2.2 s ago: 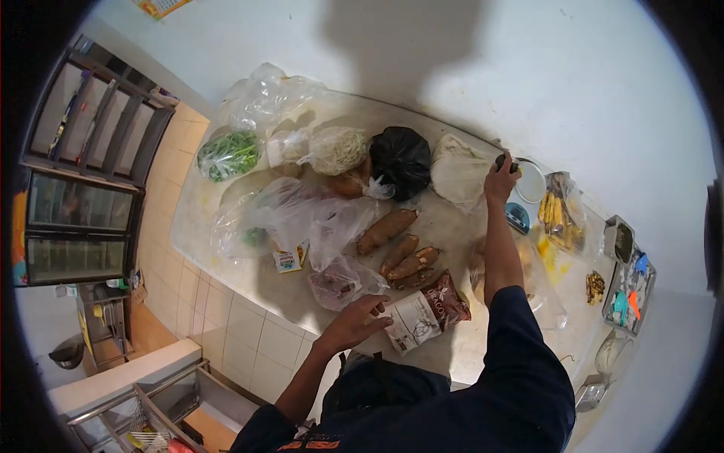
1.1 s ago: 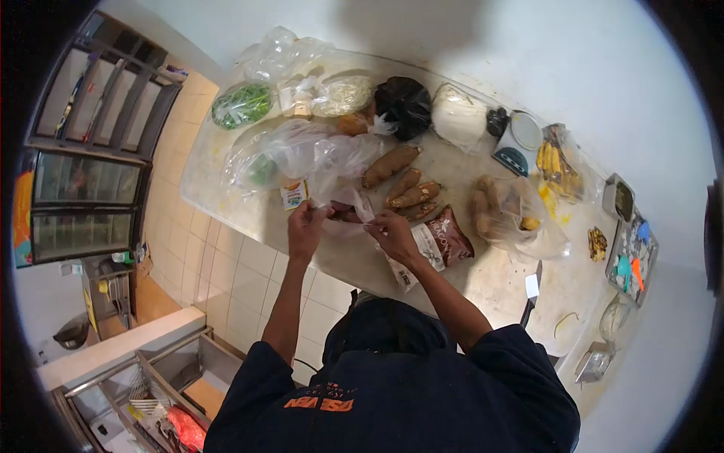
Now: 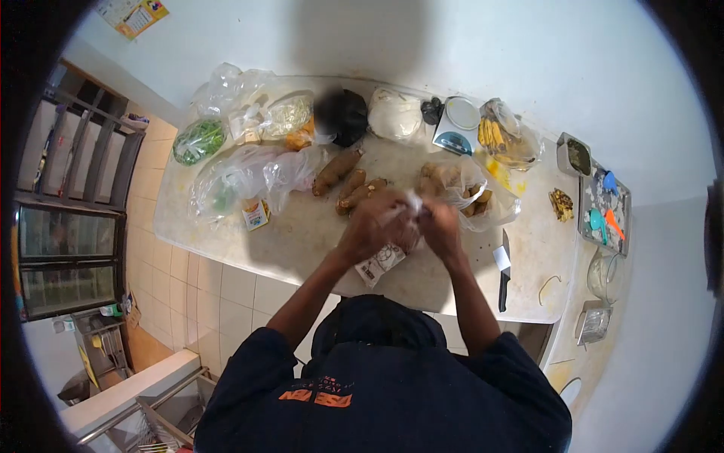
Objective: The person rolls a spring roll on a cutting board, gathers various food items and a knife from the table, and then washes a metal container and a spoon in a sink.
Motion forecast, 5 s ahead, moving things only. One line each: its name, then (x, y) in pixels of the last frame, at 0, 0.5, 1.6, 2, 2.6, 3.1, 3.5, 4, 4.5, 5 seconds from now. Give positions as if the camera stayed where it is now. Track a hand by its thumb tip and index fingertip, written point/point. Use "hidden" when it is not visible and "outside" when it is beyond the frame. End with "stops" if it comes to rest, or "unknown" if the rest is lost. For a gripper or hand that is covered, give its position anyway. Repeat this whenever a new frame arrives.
small clear bag of reddish food: (405, 224) (387, 161) (391, 155) stops
brown and white Dragonfly packet: (382, 256) (384, 241) (394, 281) (334, 286) (171, 225) (178, 199) stops
large white plastic bag with dark red food: (251, 176) (251, 176) (251, 176) (251, 176) (251, 176) (251, 176) (251, 170) (255, 163) (241, 162) (247, 167)
left hand: (409, 216)/(409, 203) (360, 255)/(345, 236) (351, 267)/(385, 272) (308, 270)/(325, 264) (154, 228)/(168, 221) (172, 197)/(164, 196) (205, 185)/(200, 174) (197, 162)/(194, 150) (191, 166)/(176, 142) (196, 182)/(180, 150)
right hand: (414, 209)/(417, 206) (393, 159)/(394, 149) (412, 265)/(400, 262) (339, 266)/(338, 265) (283, 211)/(288, 210) (258, 196)/(264, 199) (231, 193)/(228, 180) (270, 171)/(276, 167) (258, 170)/(256, 157) (263, 167)/(264, 150)

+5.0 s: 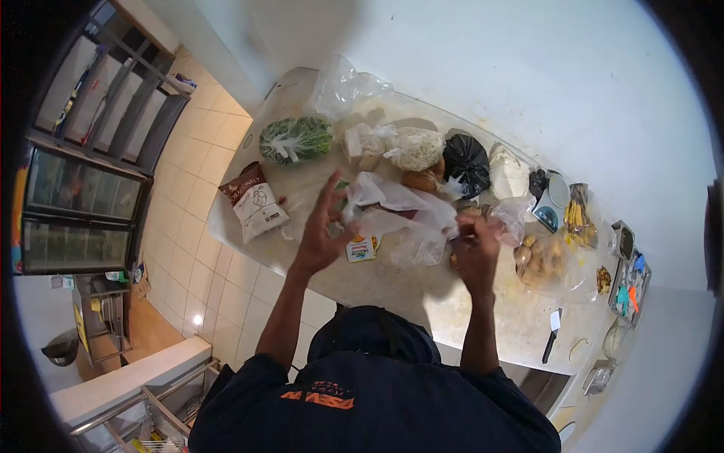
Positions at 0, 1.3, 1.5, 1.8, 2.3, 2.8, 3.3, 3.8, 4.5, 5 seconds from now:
large white plastic bag with dark red food: (396, 211) (403, 301) (412, 300) (395, 258) (417, 136) (404, 111) (396, 109) stops
clear plastic bag with small pink packet: (419, 246) (419, 246) (419, 246) (419, 246) (419, 246) (419, 246) (419, 246) (408, 289) (412, 294) (443, 305)
left hand: (358, 227)/(337, 174) (414, 284)/(413, 265) (397, 271)/(401, 262) (401, 234)/(399, 223) (422, 97)/(419, 93) (401, 100)/(390, 94) (397, 228)/(383, 202) (402, 280)/(399, 268) (403, 267)/(408, 256) (428, 284)/(430, 271)
right hand: (452, 237)/(460, 221) (458, 419)/(450, 396) (488, 354)/(485, 340) (488, 318)/(487, 312) (479, 319)/(480, 314) (472, 312)/(474, 308) (421, 273)/(428, 268) (428, 266)/(432, 260) (440, 285)/(437, 280) (463, 299)/(471, 278)

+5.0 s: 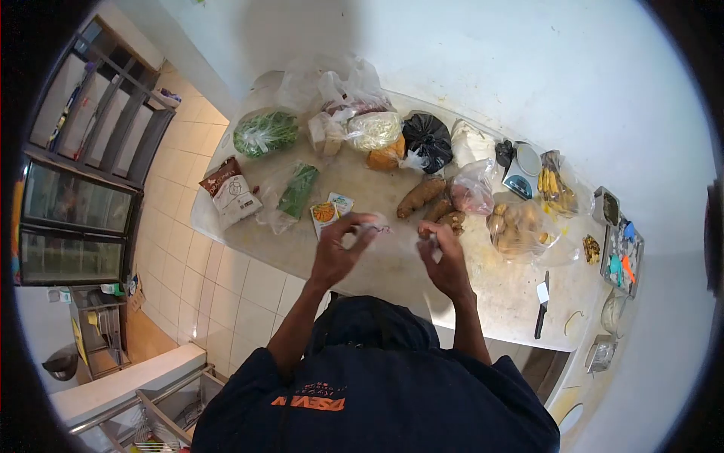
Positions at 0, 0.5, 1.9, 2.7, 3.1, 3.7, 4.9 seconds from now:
clear plastic bag with small pink packet: (394, 255) (387, 240) (376, 185) stops
white and orange seasoning sachets: (329, 214) (329, 215) (368, 242) (406, 231) (388, 163) (375, 189) (375, 189)
left hand: (373, 232)/(374, 219) (337, 232)/(327, 223) (376, 237)/(374, 230) (370, 211)/(369, 219) (362, 219)/(362, 227) (359, 206)/(362, 214) (549, 352)/(534, 358)
right hand: (417, 252)/(422, 228) (392, 237)/(391, 238) (380, 243)/(382, 235) (410, 230)/(413, 218) (397, 165)/(396, 155) (491, 318)/(501, 313) (575, 410)/(569, 387)

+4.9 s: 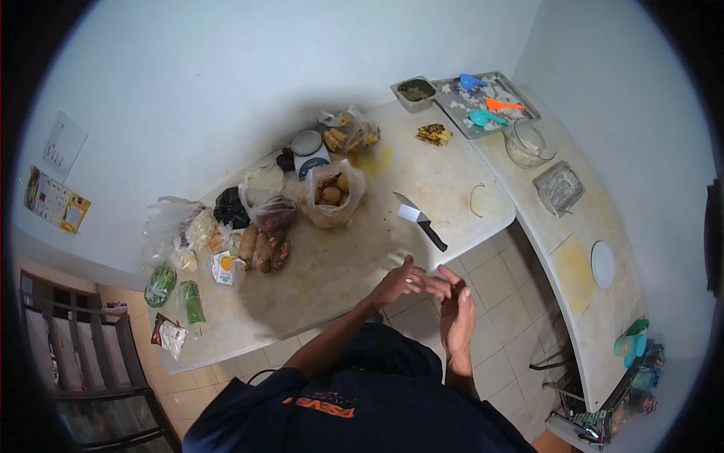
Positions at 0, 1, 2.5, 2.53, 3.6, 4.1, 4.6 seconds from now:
black-handled kitchen knife: (421, 221) (421, 221) (417, 221) (420, 218) (405, 224) (413, 220) (406, 245)
small white paper slip: (408, 213) (409, 217) (416, 138) stops
thin curved green stem: (472, 198) (475, 187) (417, 144) stops
left hand: (410, 257)/(423, 273) (419, 226)/(413, 208) (441, 243)/(429, 249) (440, 244)/(429, 249) (386, 243)/(374, 240) (379, 239)/(368, 231) (382, 243)/(376, 229)
right hand: (467, 287)/(437, 269) (476, 212)/(470, 193) (430, 215)/(430, 208) (430, 219)/(429, 209) (422, 222)/(421, 219) (428, 224)/(426, 219) (416, 255)/(417, 251)

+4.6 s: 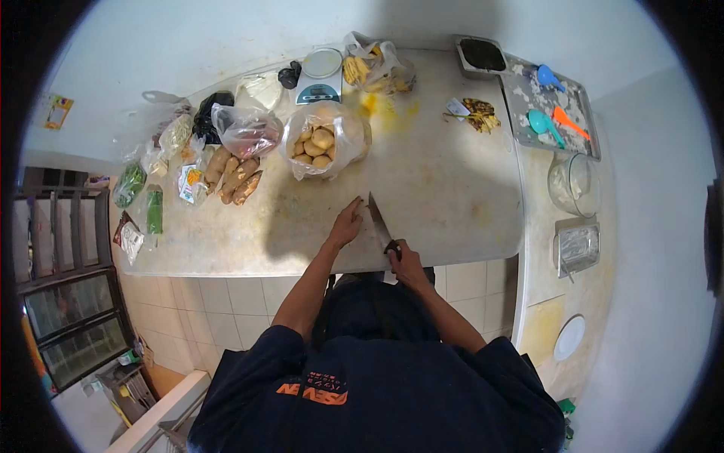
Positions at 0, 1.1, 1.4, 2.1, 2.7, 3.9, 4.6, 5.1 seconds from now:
black-handled kitchen knife: (385, 232) (421, 219) (489, 173) (503, 157) (482, 194) (487, 200) stops
left hand: (360, 218)/(360, 198) (376, 197)/(375, 192) (392, 202)/(390, 196) (413, 221)/(407, 220) (444, 220)/(437, 218) (484, 245)/(481, 246) (534, 313)/(534, 299) (532, 300)/(529, 287)
right hand: (390, 251)/(393, 244) (431, 234)/(424, 232) (495, 186)/(492, 184) (510, 171)/(514, 158) (503, 210)/(505, 195) (505, 328)/(509, 324) (530, 369)/(532, 371) (534, 361)/(532, 362)

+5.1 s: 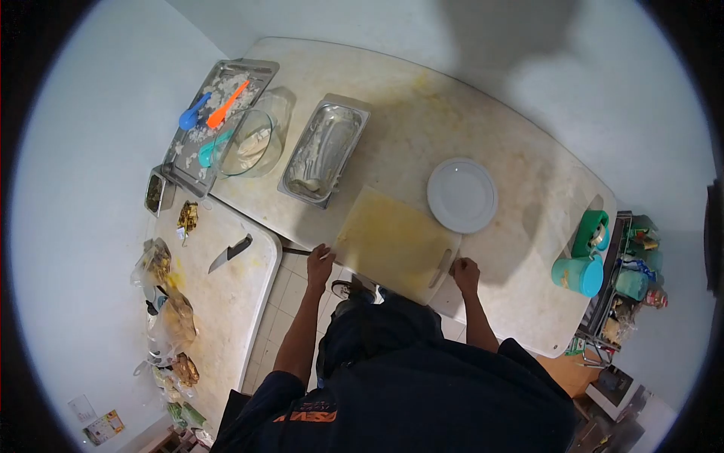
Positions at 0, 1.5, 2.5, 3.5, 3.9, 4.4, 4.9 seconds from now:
yellowish cutting board: (396, 245) (388, 241) (409, 209) stops
rectangular steel food container: (325, 149) (325, 149) (323, 153) (328, 202) (341, 220) (382, 256) (437, 327)
metal spoon: (310, 189) (310, 189) (310, 189) (320, 233) (336, 247) (379, 296) (428, 359)
left hand: (333, 253)/(325, 244) (333, 275)/(333, 272) (241, 254)/(248, 250) (301, 253)/(303, 242) (314, 267)/(315, 262) (346, 312)/(349, 299) (394, 372)/(398, 365)
right hand: (457, 260)/(461, 258) (379, 285)/(377, 264) (340, 187)/(337, 186) (328, 240)/(335, 225) (352, 266)/(355, 249) (423, 299)/(431, 289) (455, 368)/(454, 360)

